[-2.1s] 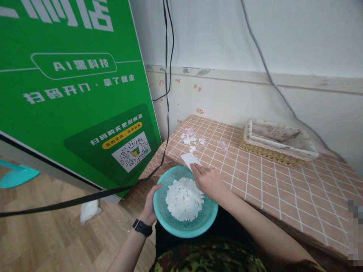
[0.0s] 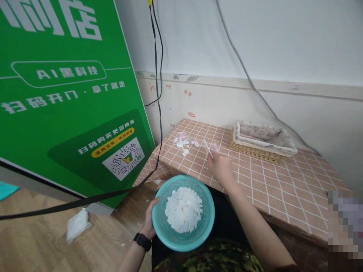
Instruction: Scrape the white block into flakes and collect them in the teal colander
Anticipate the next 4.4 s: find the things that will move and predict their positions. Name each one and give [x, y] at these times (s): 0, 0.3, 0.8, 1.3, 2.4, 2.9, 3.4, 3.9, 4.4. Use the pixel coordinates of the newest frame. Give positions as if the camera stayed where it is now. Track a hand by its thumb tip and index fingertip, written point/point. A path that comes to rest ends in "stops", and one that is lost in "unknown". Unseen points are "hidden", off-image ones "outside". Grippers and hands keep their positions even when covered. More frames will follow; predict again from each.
teal plastic colander: [183, 213] [186, 213] [188, 216] [189, 212] hidden [184, 202] stops
flat white plastic scraper: [208, 149] [212, 150] [204, 156] [209, 149] [203, 133] [206, 134] stops
right hand: [211, 155]/[210, 151] [214, 156]/[213, 151] [207, 162]/[208, 160] [211, 154]/[213, 156] [207, 133]/[211, 136] [210, 134]/[216, 137] stops

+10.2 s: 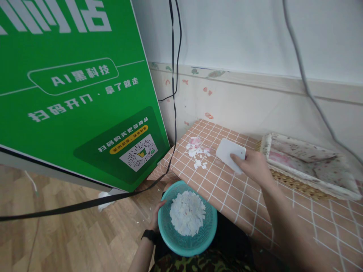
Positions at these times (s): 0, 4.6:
flat white plastic scraper: [231, 155] [210, 174]
right hand: [233, 156]/[237, 162] [215, 177]/[212, 176]

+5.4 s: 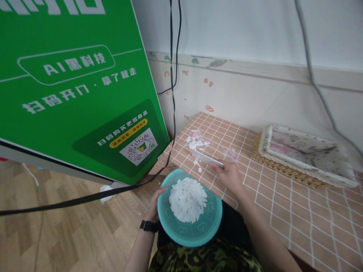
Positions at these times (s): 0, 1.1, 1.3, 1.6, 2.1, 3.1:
flat white plastic scraper: [208, 159] [207, 165] [196, 174] [216, 157] [202, 174] [205, 155]
left hand: [166, 188]/[170, 190] [167, 183]/[169, 185] [167, 182]/[170, 185] [166, 182]/[168, 185] stops
right hand: [213, 163]/[214, 170] [211, 170]/[209, 171] [202, 178]/[200, 180] [220, 162]/[219, 161] [208, 178]/[203, 176] [211, 158]/[208, 157]

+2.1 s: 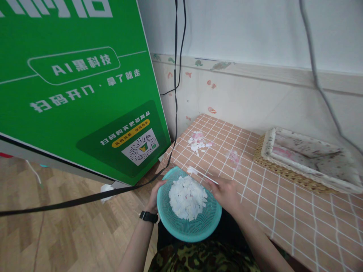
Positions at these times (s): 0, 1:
flat white plastic scraper: [204, 176] [207, 157]
right hand: [210, 181]/[205, 178] [213, 160]/[210, 159]

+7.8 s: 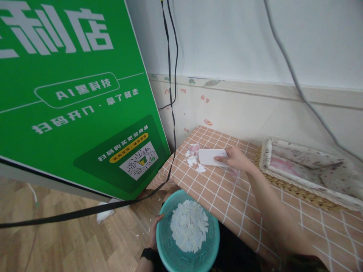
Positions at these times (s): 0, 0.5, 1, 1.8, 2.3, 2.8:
teal plastic colander: hidden hidden [188, 240] [185, 233] stops
flat white plastic scraper: [213, 157] [215, 166] [219, 182] [210, 187] [208, 190] [212, 187]
right hand: [217, 158]/[225, 163] [220, 168]/[227, 175] [225, 187]/[223, 189] [215, 191]/[215, 196] [214, 193]/[213, 196] [218, 193]/[221, 202]

